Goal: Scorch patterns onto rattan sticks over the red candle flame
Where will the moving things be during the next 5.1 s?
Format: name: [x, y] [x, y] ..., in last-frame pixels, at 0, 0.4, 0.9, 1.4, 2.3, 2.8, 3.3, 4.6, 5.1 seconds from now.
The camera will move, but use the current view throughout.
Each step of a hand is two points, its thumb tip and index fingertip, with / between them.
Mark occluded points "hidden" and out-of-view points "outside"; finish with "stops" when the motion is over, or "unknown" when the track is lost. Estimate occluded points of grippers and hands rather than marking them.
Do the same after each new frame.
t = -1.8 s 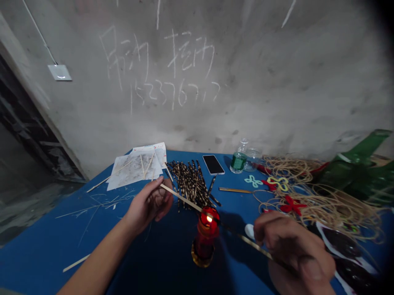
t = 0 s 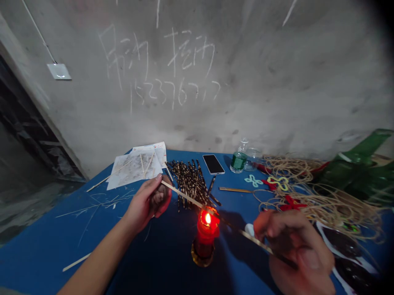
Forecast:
long rattan stick with scorch marks: [219, 218] [217, 218] [211, 218] [201, 212] [195, 208] [198, 206] [201, 204] [192, 204] [193, 207]
left hand: [164, 175]/[166, 193] [162, 173]/[162, 196] [157, 170]/[155, 202] [152, 164]/[149, 191] [144, 161]/[151, 182] [148, 168]/[146, 185] [144, 182]/[141, 203] [147, 169]/[141, 188] [148, 167]/[143, 184]
right hand: [299, 245]/[274, 241] [298, 241]/[268, 243] [283, 241]/[258, 246] [262, 247]/[246, 248] [233, 237]/[230, 247] [244, 228]/[243, 247] [259, 208]/[256, 242] [245, 230]/[242, 249] [238, 234]/[240, 249]

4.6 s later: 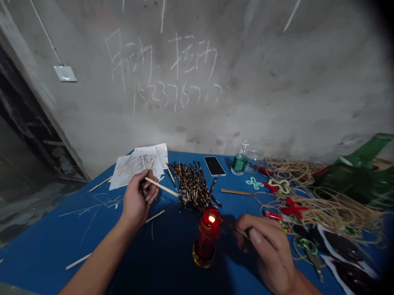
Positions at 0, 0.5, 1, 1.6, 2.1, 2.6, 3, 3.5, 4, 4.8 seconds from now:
long rattan stick with scorch marks: [195, 205] [196, 207] [205, 214] [216, 207] [212, 204] [219, 212] [230, 221] [231, 214] [239, 219] [234, 217]
left hand: [151, 170]/[145, 188] [152, 168]/[147, 184] [159, 171]/[155, 191] [158, 173]/[157, 199] [161, 185]/[151, 207] [167, 201]/[152, 214] [175, 206]/[161, 221] [168, 218]/[167, 215] [174, 215]/[170, 217] [172, 218]/[170, 218]

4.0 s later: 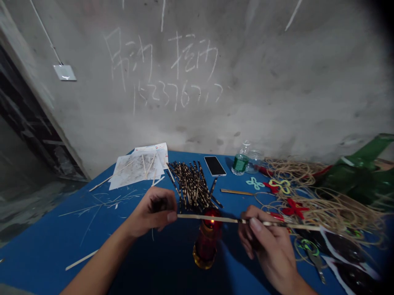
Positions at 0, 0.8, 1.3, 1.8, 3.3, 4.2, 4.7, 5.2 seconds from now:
long rattan stick with scorch marks: [241, 220] [236, 219] [238, 218] [237, 218] [229, 217] [227, 218] stops
left hand: [175, 216]/[171, 219] [173, 220]/[171, 219] [179, 224]/[177, 215] [181, 224]/[179, 216] [177, 213]/[173, 215] [175, 211]/[169, 214] [173, 212]/[166, 216] [170, 209]/[164, 214]
right hand: [250, 214]/[250, 239] [234, 218]/[233, 218] [239, 216]/[236, 217] [243, 216]/[240, 219] [239, 216]/[237, 218] [237, 216]/[234, 218] stops

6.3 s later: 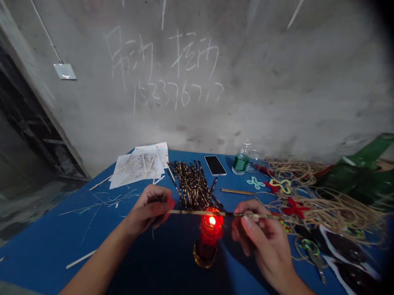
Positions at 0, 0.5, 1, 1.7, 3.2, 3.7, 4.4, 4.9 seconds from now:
long rattan stick with scorch marks: [223, 214] [218, 217] [215, 219] [214, 216] [227, 216] [229, 216] [236, 214] [237, 214]
left hand: [169, 207]/[157, 214] [168, 208]/[153, 217] [169, 208]/[151, 222] [166, 194]/[148, 214] [157, 209]/[162, 215] [154, 201]/[165, 214] [166, 220]/[175, 214] [170, 226]/[173, 217]
right hand: [241, 213]/[234, 216] [240, 214]/[234, 218] [238, 218]/[231, 220] [240, 216]/[233, 220] [254, 208]/[245, 214] [255, 208]/[246, 215] [266, 203]/[254, 212] [270, 200]/[258, 210]

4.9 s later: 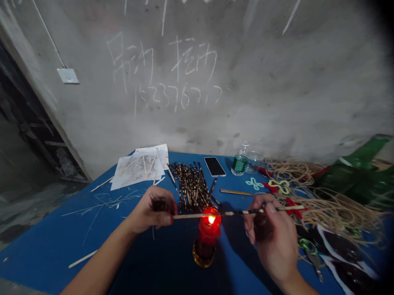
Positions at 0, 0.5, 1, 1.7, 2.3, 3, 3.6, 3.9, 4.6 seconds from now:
long rattan stick with scorch marks: [234, 213] [235, 214] [238, 212] [238, 213] [240, 212] [241, 211] [242, 212] [242, 214] [239, 213]
left hand: [170, 225]/[173, 216] [174, 222]/[174, 211] [181, 222]/[176, 214] [178, 224]/[177, 213] [181, 227]/[178, 216] [182, 224]/[179, 215] [182, 224]/[179, 215] [180, 223]/[177, 215] [177, 219]/[175, 217]
right hand: [265, 200]/[255, 209] [268, 202]/[257, 211] [270, 199]/[261, 209] [271, 197]/[261, 208] [273, 198]/[264, 207] [273, 197]/[263, 206] [275, 199]/[264, 208] [273, 200]/[263, 210] [273, 196]/[261, 211]

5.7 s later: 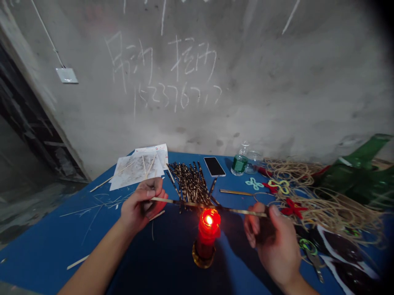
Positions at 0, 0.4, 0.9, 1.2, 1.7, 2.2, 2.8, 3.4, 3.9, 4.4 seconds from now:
long rattan stick with scorch marks: [207, 206] [199, 208] [203, 214] [201, 213] [194, 210] [190, 208] [188, 208] stops
left hand: [155, 193]/[153, 201] [161, 185]/[152, 198] [156, 172]/[153, 195] [153, 170]/[152, 193] [151, 167]/[147, 188] [144, 164]/[146, 183] [140, 162]/[142, 179] [137, 161]/[141, 179] [137, 162]/[141, 178] [140, 163]/[139, 179]
right hand: [271, 205]/[255, 235] [257, 207]/[243, 236] [253, 226]/[237, 237] [242, 228]/[228, 230] [248, 227]/[237, 242] [239, 228]/[232, 238] [235, 228]/[228, 234] [236, 227]/[231, 231] [232, 227]/[231, 231] [229, 227]/[229, 229]

